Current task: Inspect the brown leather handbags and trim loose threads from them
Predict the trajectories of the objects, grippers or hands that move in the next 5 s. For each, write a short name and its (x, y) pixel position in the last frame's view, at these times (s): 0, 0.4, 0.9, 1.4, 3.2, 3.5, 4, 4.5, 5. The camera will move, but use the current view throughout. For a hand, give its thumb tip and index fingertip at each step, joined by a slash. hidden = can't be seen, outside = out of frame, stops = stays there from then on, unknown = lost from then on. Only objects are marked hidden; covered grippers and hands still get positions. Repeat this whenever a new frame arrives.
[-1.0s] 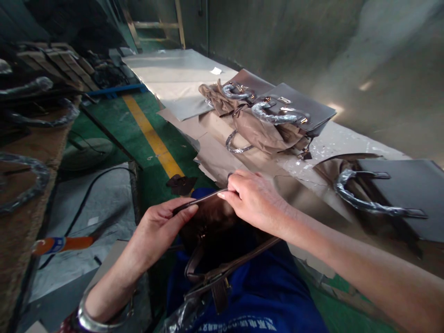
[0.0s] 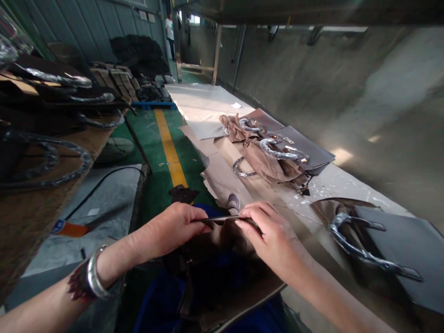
brown leather handbag: (225, 273) (225, 275) (219, 236) (213, 225) (210, 250) (210, 247) (203, 250) (210, 250) (208, 249)
left hand: (207, 228)/(211, 236) (209, 225)/(211, 233) (204, 224)/(205, 234) (197, 224)/(200, 231) (202, 225)/(200, 229) (202, 228)/(198, 235) (228, 221)/(234, 221) (229, 215)/(235, 222) (228, 217)/(234, 222)
right hand: (242, 220)/(240, 221) (246, 226)/(249, 230) (238, 234)/(240, 224) (222, 218)/(228, 221) (229, 208)/(238, 214) (228, 208)/(231, 198) (227, 212)/(231, 218) (242, 226)/(244, 215) (240, 218)/(246, 220)

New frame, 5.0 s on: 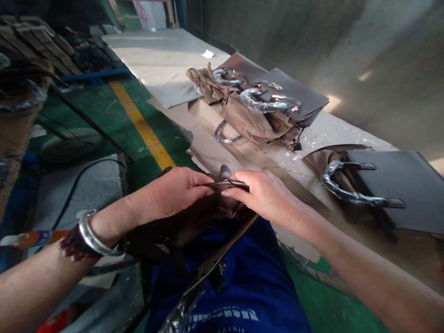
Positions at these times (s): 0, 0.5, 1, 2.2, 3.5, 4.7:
brown leather handbag: (194, 231) (195, 233) (184, 244) (189, 249) (214, 236) (211, 266)
left hand: (212, 193)/(221, 195) (212, 194)/(222, 196) (220, 210)/(224, 203) (221, 194)/(230, 201) (230, 197)/(234, 205) (247, 196)/(239, 209)
right hand: (227, 191)/(233, 191) (226, 191)/(228, 191) (224, 193)/(227, 200) (239, 193)/(240, 196) (248, 218)/(259, 215) (251, 204)/(270, 217)

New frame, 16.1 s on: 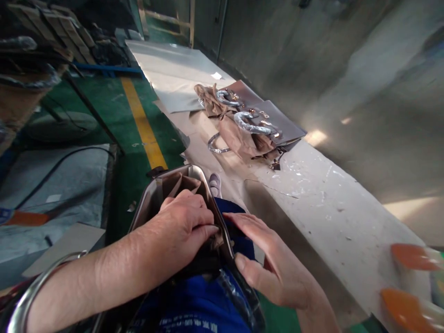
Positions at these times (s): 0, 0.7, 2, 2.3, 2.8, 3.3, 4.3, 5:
brown leather handbag: (180, 231) (170, 251) (163, 244) (161, 244) (162, 244) (164, 242) (180, 240) (199, 233)
left hand: (214, 225)/(211, 238) (208, 228)/(197, 234) (198, 206)/(187, 211) (196, 202)/(182, 208) (199, 202)/(178, 206) (199, 200)/(182, 204) (206, 203)/(200, 195) (218, 203)/(208, 197)
right hand: (239, 256)/(227, 219) (214, 238)/(218, 238) (222, 226)/(227, 243) (220, 226)/(213, 217) (222, 227)/(224, 240) (222, 228)/(230, 243) (226, 225)/(234, 242) (228, 222)/(236, 235)

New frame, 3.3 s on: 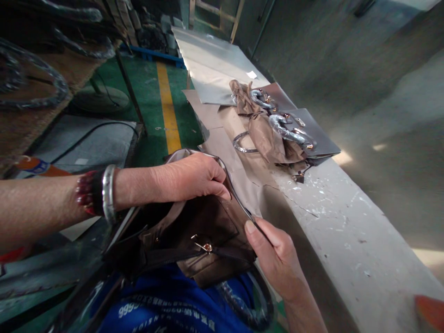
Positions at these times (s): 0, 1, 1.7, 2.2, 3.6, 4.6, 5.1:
brown leather handbag: (187, 227) (203, 229) (221, 227) (214, 223) (195, 231) (193, 235) (202, 234)
left hand: (227, 194)/(210, 194) (234, 198)/(228, 189) (243, 201)/(234, 193) (236, 191)/(229, 186) (210, 185)/(213, 175) (212, 179)/(201, 182) (219, 181)/(206, 183)
right hand: (247, 228)/(251, 245) (252, 225)/(255, 245) (254, 223)/(256, 238) (263, 218)/(267, 239) (239, 210)/(256, 225) (233, 219)/(254, 233) (239, 222)/(257, 236)

